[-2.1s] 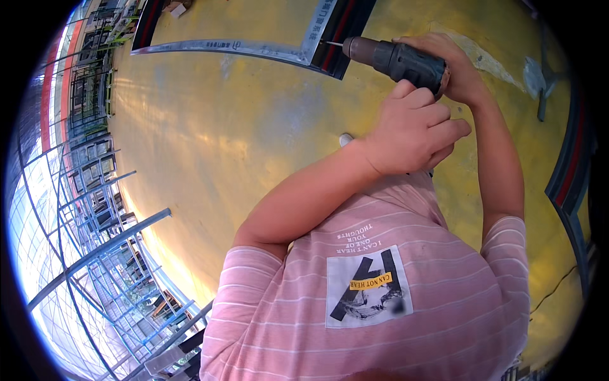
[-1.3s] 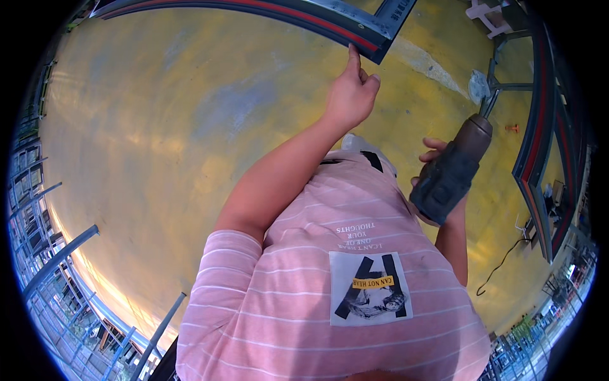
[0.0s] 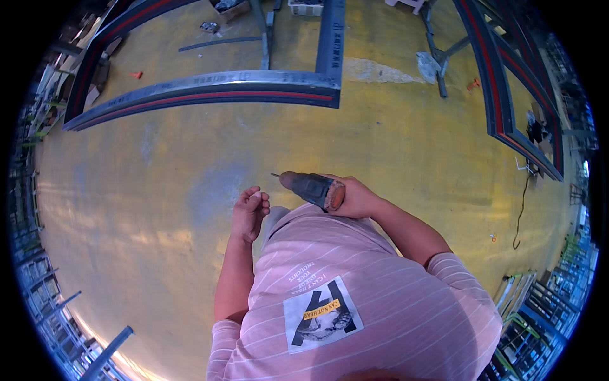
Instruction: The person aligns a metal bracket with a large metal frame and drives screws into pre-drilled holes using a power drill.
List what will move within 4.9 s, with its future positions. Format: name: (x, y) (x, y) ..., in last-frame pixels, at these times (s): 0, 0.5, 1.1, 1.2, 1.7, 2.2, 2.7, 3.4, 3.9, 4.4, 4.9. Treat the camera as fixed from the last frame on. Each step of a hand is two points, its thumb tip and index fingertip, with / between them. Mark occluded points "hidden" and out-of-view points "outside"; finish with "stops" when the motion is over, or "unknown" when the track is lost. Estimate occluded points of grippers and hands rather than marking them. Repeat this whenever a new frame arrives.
dark cordless power drill: (312, 189) (263, 198) (380, 263) (397, 277) (430, 282) (497, 256) (530, 238) (542, 156) (538, 102) hidden hidden
left hand: (257, 193)/(258, 189) (222, 213)/(228, 217) (329, 180)/(335, 180) (385, 200)/(389, 201) (478, 216)/(480, 217) (551, 197)/(550, 199) (568, 137)/(567, 136) (545, 82)/(542, 81) (520, 47)/(516, 46) (511, 41)/(508, 41) (498, 41)/(494, 42)
right hand: (327, 211)/(315, 178) (275, 219)/(268, 191) (372, 274)/(383, 264) (389, 285)/(396, 280) (424, 285)/(423, 286) (460, 264)/(459, 266) (528, 237)/(527, 238) unknown

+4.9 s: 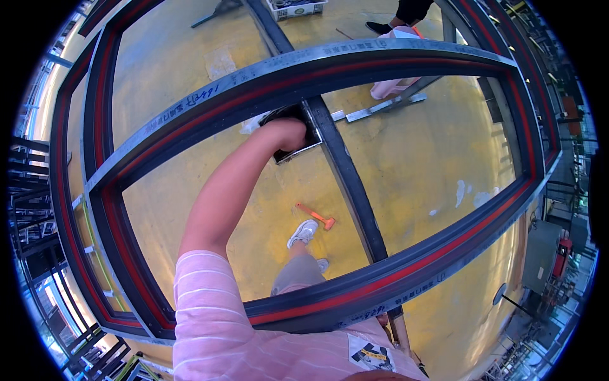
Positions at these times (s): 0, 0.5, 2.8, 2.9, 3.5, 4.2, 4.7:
handful of small metal screws: hidden hidden hidden hidden hidden (273, 133) (199, 376)
left hand: (298, 143)/(294, 141) (300, 118)/(297, 113) (296, 137)/(293, 133) (296, 138)/(293, 134) (294, 140)/(291, 140) (282, 131)/(271, 136) (201, 374)/(206, 378)
right hand: (380, 326)/(381, 325) (361, 313)/(360, 313) (360, 323)/(360, 323) (360, 323)/(360, 324) (358, 326)/(358, 326) (354, 339)/(356, 337) (340, 336)/(345, 325)

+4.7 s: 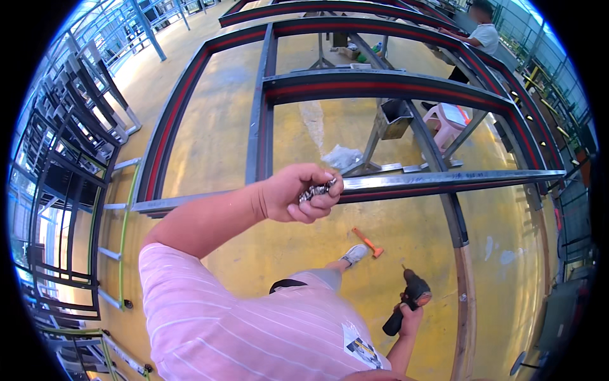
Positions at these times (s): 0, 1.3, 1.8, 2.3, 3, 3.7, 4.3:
dark cordless power drill: (413, 291) (146, 285) (146, 276) (156, 259) (152, 256) (151, 255) (150, 265)
handful of small metal screws: (315, 191) (131, 245) (134, 234) (132, 225) (136, 211) (136, 211) (141, 225)
left hand: (331, 174)/(328, 189) (132, 246)/(138, 250) (134, 246)/(138, 243) (137, 216)/(138, 224) (145, 206)/(142, 208) (144, 204)/(141, 209) (146, 217)/(150, 222)
right hand: (399, 309)/(405, 298) (137, 292)/(145, 284) (140, 283)/(145, 276) (147, 262)/(153, 253) (141, 256)/(148, 252) (139, 255)/(149, 248) (141, 270)/(148, 264)

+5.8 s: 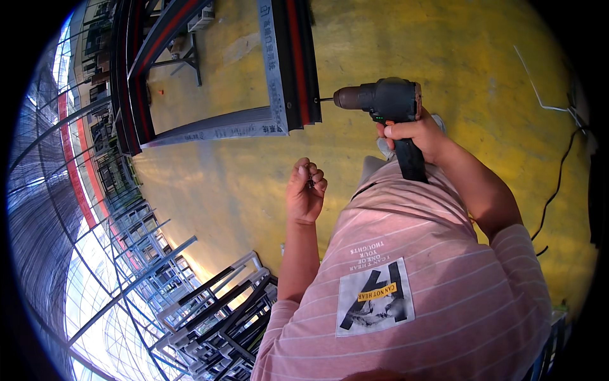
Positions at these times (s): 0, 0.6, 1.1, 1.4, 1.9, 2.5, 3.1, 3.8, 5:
dark cordless power drill: (388, 102) (419, 101) (392, 171) (339, 186) (304, 178) (305, 176) (305, 184) (307, 169) (309, 174)
handful of small metal screws: (310, 183) (269, 195) (274, 124) (249, 125) (273, 99) (272, 88) hidden hidden hidden
left hand: (298, 168)/(305, 159) (264, 181)/(274, 175) (279, 86)/(302, 93) (270, 102)/(287, 108) (303, 98)/(312, 100) (304, 86)/(323, 82) (300, 86)/(318, 95) (301, 92)/(315, 97) (301, 97)/(317, 98)
right hand: (389, 131)/(383, 121) (419, 137)/(402, 111) (373, 190)/(388, 159) (320, 178)/(336, 162) (284, 177)/(293, 174) (284, 181)/(301, 172) (281, 188)/(291, 181) (293, 178)/(318, 165) (286, 182)/(304, 173)

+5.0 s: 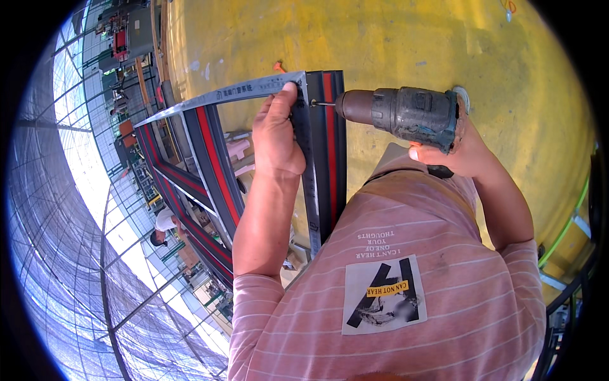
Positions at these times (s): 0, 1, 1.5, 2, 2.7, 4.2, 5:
dark cordless power drill: (407, 114) (405, 115) (408, 119) (449, 54) (350, 17) outside (409, 88)
handful of small metal screws: hidden hidden hidden (292, 103) (291, 118) hidden hidden
left hand: (289, 86)/(300, 76) (288, 86)/(302, 78) (290, 83)/(297, 82) (304, 79)/(313, 91) (310, 87)/(318, 95) (253, 122)/(279, 133) (396, 124)/(427, 93)
right hand: (414, 154)/(408, 124) (413, 149)/(408, 122) (415, 148)/(408, 118) (449, 94)/(430, 79) (370, 8)/(341, 18) outside/(261, 1) (442, 64)/(390, 60)

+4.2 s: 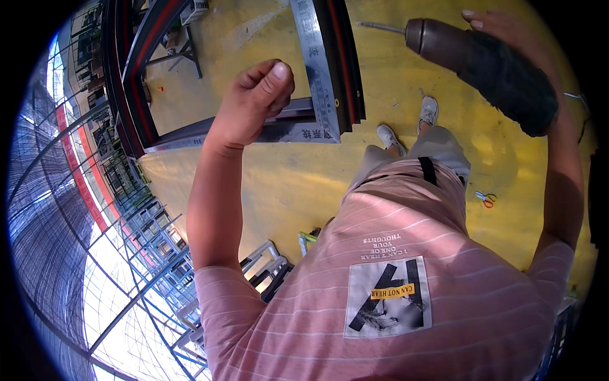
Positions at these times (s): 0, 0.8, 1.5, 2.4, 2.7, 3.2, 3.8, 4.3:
dark cordless power drill: (493, 72) (361, 173) (349, 175) (345, 175) (352, 164) (360, 176) (367, 208) (369, 172)
handful of small metal screws: hidden hidden hidden (337, 208) (341, 190) (346, 163) (348, 152) (352, 131)
left hand: (275, 70)/(276, 99) (329, 166)/(361, 184) (317, 186)/(347, 196) (314, 168)/(352, 194) (329, 170)/(350, 184) (344, 147)/(360, 142) (343, 127)/(358, 135) (353, 107)/(368, 108)
right hand: (490, 69)/(476, 44) (384, 197)/(382, 163) (364, 197)/(370, 165) (385, 205)/(383, 187) (369, 188)/(373, 165) (383, 211)/(378, 189) (386, 230)/(385, 204) (395, 202)/(391, 173)

